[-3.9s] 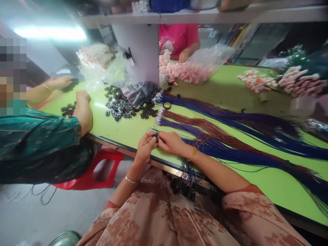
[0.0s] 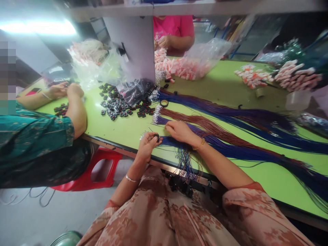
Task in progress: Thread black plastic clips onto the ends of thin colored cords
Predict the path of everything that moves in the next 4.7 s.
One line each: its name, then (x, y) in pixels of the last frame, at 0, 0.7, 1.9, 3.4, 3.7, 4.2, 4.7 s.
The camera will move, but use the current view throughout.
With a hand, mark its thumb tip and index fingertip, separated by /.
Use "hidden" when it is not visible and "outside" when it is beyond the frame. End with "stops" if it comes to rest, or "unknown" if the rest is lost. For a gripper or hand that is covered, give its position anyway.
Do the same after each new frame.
right hand: (166, 130)/(167, 133) (169, 118)/(168, 120) (157, 113)/(157, 115) (167, 135)/(167, 138) stops

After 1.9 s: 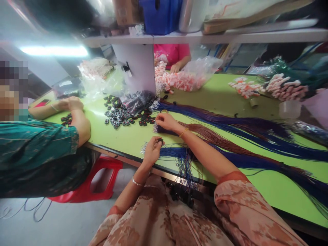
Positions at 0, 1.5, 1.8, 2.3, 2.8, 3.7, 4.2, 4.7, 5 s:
black plastic clip: hidden hidden hidden hidden hidden hidden (136, 125) (146, 137) (150, 141)
left hand: (164, 142)/(161, 139) (164, 142)/(162, 141) (163, 143)/(161, 140) (164, 143)/(162, 140) (165, 143)/(162, 141) (158, 139)/(162, 135) (138, 128)/(139, 124) (145, 140)/(145, 133) (149, 142)/(148, 137)
right hand: (158, 122)/(158, 123) (167, 143)/(168, 145) (167, 142)/(168, 145) (166, 142)/(168, 146) (166, 144)/(167, 146) (165, 145)/(165, 145) (165, 138)/(164, 139) (154, 139)/(155, 142) (156, 143)/(158, 145)

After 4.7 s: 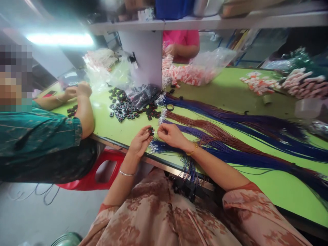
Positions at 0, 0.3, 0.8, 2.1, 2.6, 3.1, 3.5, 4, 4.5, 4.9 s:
black plastic clip: (151, 131) (155, 135) (157, 137) (158, 138) (159, 135) (160, 135) (161, 136) (164, 140) (165, 137) (165, 137)
left hand: (151, 134)/(150, 127) (154, 136)/(154, 131) (157, 137)/(156, 132) (159, 138)/(158, 134) (159, 136)/(157, 131) (160, 135)/(159, 131) (162, 137)/(159, 132) (165, 138)/(162, 134) stops
right hand: (159, 133)/(160, 136) (162, 137)/(164, 139) (162, 139)/(163, 141) (177, 126)/(177, 127) (163, 130)/(164, 131) (166, 137)/(168, 140) (165, 138)/(167, 140) (167, 138)/(168, 141) (168, 117)/(169, 118) (168, 118)/(168, 117)

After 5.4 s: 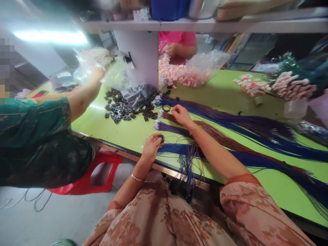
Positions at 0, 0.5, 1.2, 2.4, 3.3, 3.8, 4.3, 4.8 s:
black plastic clip: hidden hidden hidden hidden (155, 134) (158, 141) (159, 143) (158, 144)
left hand: (162, 138)/(160, 135) (164, 134)/(162, 131) (169, 135)/(166, 132) (164, 133)/(167, 130) (156, 138)/(156, 130) (158, 144)/(159, 135) (160, 146)/(160, 138) (161, 146)/(158, 139)
right hand: (172, 112)/(172, 113) (171, 130)/(172, 133) (171, 135)/(171, 135) (161, 157)/(165, 161) (163, 143)/(164, 144) (163, 145)/(166, 147) (162, 146)/(164, 148) (162, 144)/(163, 147)

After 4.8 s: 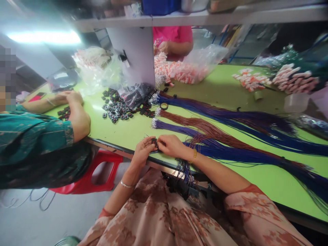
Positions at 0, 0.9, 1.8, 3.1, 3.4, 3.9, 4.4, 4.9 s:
black plastic clip: (155, 143) (155, 137) (158, 139) (161, 137) stops
left hand: (157, 145)/(155, 138) (156, 137)/(155, 133) (156, 138)/(157, 134) (161, 136)/(159, 133) stops
right hand: (159, 142)/(160, 145) (161, 125)/(160, 126) (164, 140)/(166, 144) (174, 113)/(174, 114) (175, 114)/(175, 113) (159, 111)/(159, 112) (167, 135)/(168, 136) (167, 135)/(169, 137)

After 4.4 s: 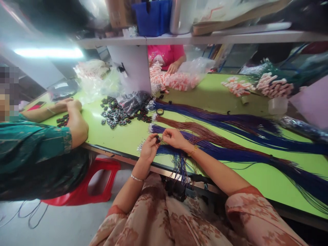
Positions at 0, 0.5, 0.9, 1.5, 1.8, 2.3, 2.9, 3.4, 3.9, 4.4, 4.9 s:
black plastic clip: hidden hidden hidden hidden hidden hidden hidden hidden (139, 124) (130, 132) (137, 140)
left hand: (157, 139)/(156, 135) (159, 139)/(157, 136) (160, 139)/(158, 136) (162, 139)/(159, 136) (161, 139)/(159, 136) (162, 139)/(159, 136) (175, 154)/(177, 150) (150, 129)/(154, 124) (140, 127)/(139, 125) (134, 135)/(131, 128) (137, 139)/(136, 134)
right hand: (163, 138)/(164, 140) (164, 138)/(165, 141) (164, 138)/(165, 141) (164, 139)/(166, 141) (164, 139)/(167, 142) (164, 138)/(167, 142) (165, 135)/(165, 138) (158, 147)/(158, 147) (159, 148)/(159, 147) (160, 146)/(164, 147) (161, 142)/(163, 143)

